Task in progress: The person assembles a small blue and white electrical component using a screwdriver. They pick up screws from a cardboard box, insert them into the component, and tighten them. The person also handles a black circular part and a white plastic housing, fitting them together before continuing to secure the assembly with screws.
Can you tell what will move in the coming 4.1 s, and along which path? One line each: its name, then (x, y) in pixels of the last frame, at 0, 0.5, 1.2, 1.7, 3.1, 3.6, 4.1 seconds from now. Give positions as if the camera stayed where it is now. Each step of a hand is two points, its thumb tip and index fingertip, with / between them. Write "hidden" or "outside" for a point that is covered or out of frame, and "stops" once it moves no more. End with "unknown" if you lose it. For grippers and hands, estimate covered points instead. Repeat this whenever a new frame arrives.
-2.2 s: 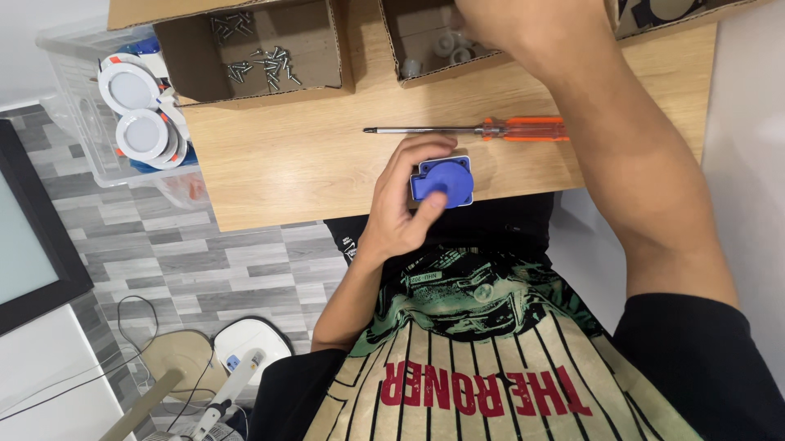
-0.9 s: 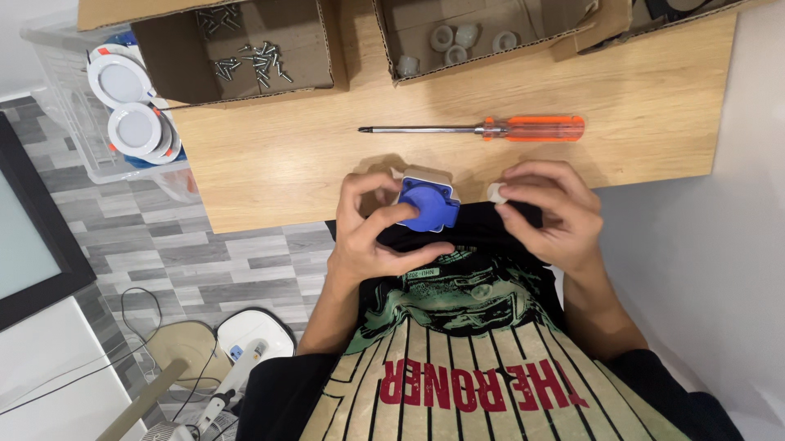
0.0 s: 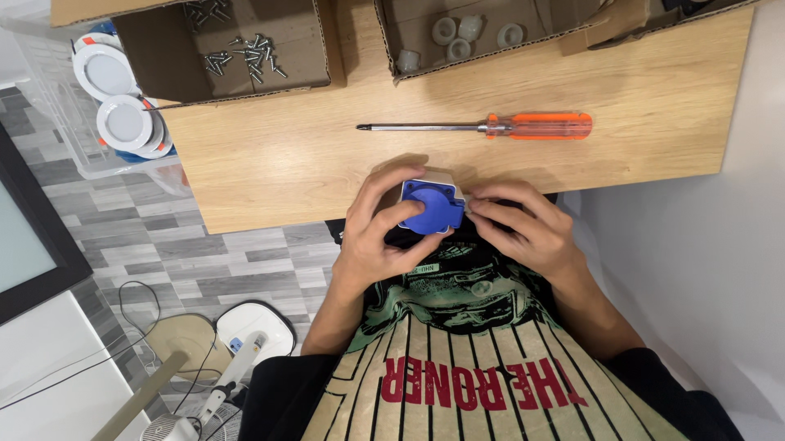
blue and white electrical socket: (430, 206) (435, 209) (442, 223) (438, 219) (440, 204) (441, 203) (433, 203)
orange-handled screwdriver: (482, 126) (482, 126) (482, 126) (482, 126) (482, 126) (499, 139) (518, 151)
white plastic gland nut: (467, 202) (472, 206) (480, 212) (478, 208) hidden hidden hidden
left hand: (452, 229)/(426, 212) (455, 235)/(428, 222) (453, 252)/(436, 247) (457, 246)/(426, 236) (463, 235)/(432, 207) (464, 237)/(431, 206) (454, 233)/(428, 208)
right hand: (474, 210)/(471, 208) (472, 211)/(471, 211) (490, 253)/(488, 199) (486, 223)/(485, 202) (568, 268)/(606, 246) (547, 155)/(564, 141) (599, 153)/(574, 116)

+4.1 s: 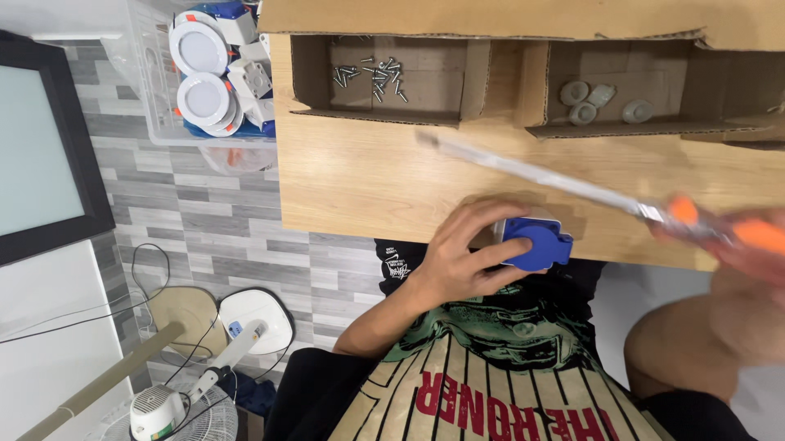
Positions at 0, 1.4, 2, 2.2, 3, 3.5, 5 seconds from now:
blue and white electrical socket: (534, 243) (539, 249) (534, 263) (534, 263) (534, 263) (542, 261) (547, 249)
orange-handled screwdriver: (650, 213) (530, 96) (723, 231) (733, 253) (746, 291) (756, 281) (568, 236)
small silver screw: hidden (397, 61) (461, 174) (485, 211) (503, 243) (551, 234) (524, 209)
left hand: (543, 275)/(530, 246) (549, 287)/(536, 251) (463, 236)/(448, 211) (489, 231)/(475, 214) (514, 256)/(510, 263) (567, 294)/(550, 251) (578, 289)/(563, 241)
right hand: (741, 234)/(711, 191) (618, 135)/(676, 112) outside outside outside outside outside

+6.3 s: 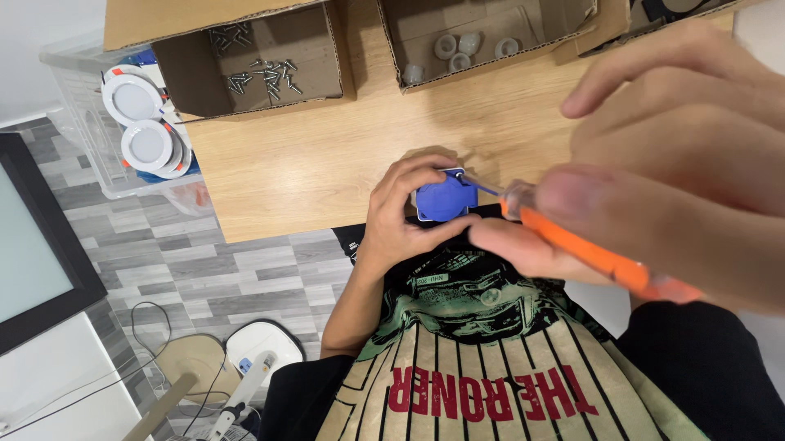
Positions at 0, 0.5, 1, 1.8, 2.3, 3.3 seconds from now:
orange-handled screwdriver: hidden hidden hidden (492, 205) (525, 208) (501, 252)
left hand: (482, 228)/(448, 182) (485, 228)/(451, 183) (475, 223)/(447, 180) (454, 208)/(443, 172) (463, 219)/(444, 181) (467, 222)/(445, 182)

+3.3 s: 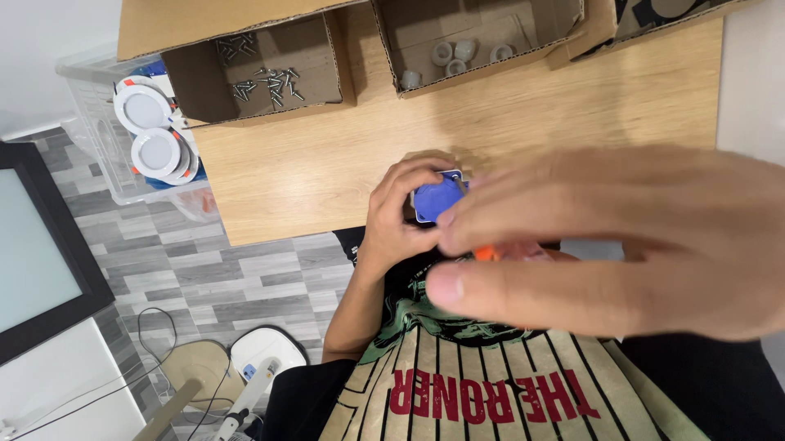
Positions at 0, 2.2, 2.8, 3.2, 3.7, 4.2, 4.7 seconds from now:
orange-handled screwdriver: (485, 247) (311, 59) (306, 52) (375, 93) (528, 217) (535, 255) (542, 258)
small silver screw: hidden hidden hidden (207, 96) (355, 221) (387, 272) (376, 272)
left hand: (464, 224)/(442, 186) (470, 226)/(436, 182) (469, 225)/(435, 181) (473, 251)/(432, 188) (364, 265)/(333, 233) (399, 271)/(389, 271) (378, 269)/(369, 268)
right hand: (420, 271)/(444, 229) (385, 92)/(412, 62) (361, 85)/(395, 67) (462, 119)/(537, 91) (635, 242)/(685, 222) (632, 282)/(683, 259) (637, 283)/(688, 265)

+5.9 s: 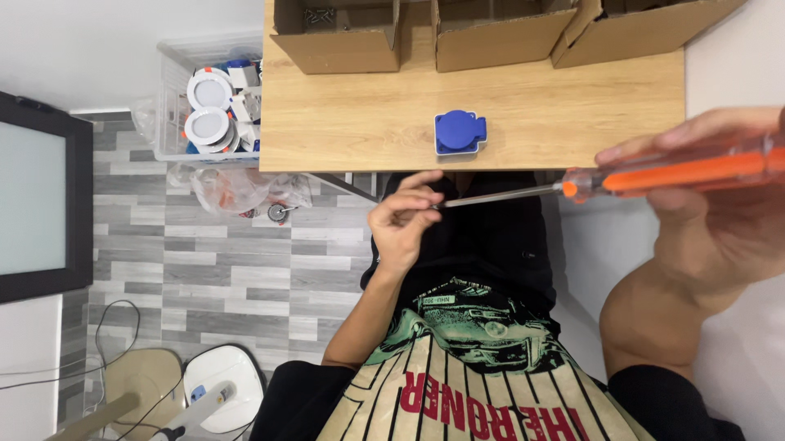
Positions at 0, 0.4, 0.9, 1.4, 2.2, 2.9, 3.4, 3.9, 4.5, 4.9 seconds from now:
orange-handled screwdriver: (559, 187) (555, 93) (510, 79) (501, 92) (498, 92) (495, 92) (503, 93) (508, 96) (496, 83) (509, 84)
small silver screw: (435, 206) (480, 138) (471, 128) (469, 136) (466, 125) (463, 114) (465, 110) (469, 117) (463, 109) (468, 120)
left hand: (440, 218)/(427, 207) (490, 173)/(457, 119) (490, 152)/(463, 115) (487, 153)/(461, 115) (490, 157)/(460, 119) stops
right hand: (664, 178)/(736, 118) (632, 60)/outside (528, 67)/(576, 2) (486, 45)/(556, 22) unknown

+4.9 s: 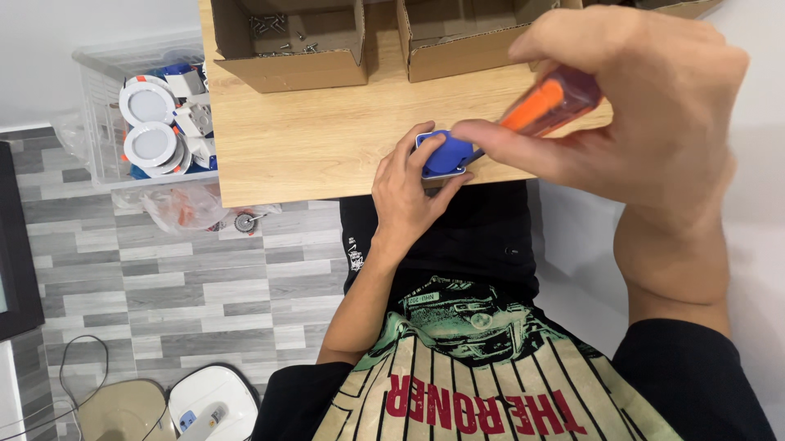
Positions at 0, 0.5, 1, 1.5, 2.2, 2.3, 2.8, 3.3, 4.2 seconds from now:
orange-handled screwdriver: (503, 129) (490, 144) (500, 139) (492, 145) (498, 144) (495, 148) (489, 141) stops
right hand: (445, 134)/(529, 72) (537, 138)/(522, 42) (448, 166)/(514, 81) (505, 156)/(515, 88) (541, 139)/(509, 75) (530, 155)/(514, 89) (519, 152)/(483, 83) (470, 156)/(486, 88) (496, 136)/(535, 92)

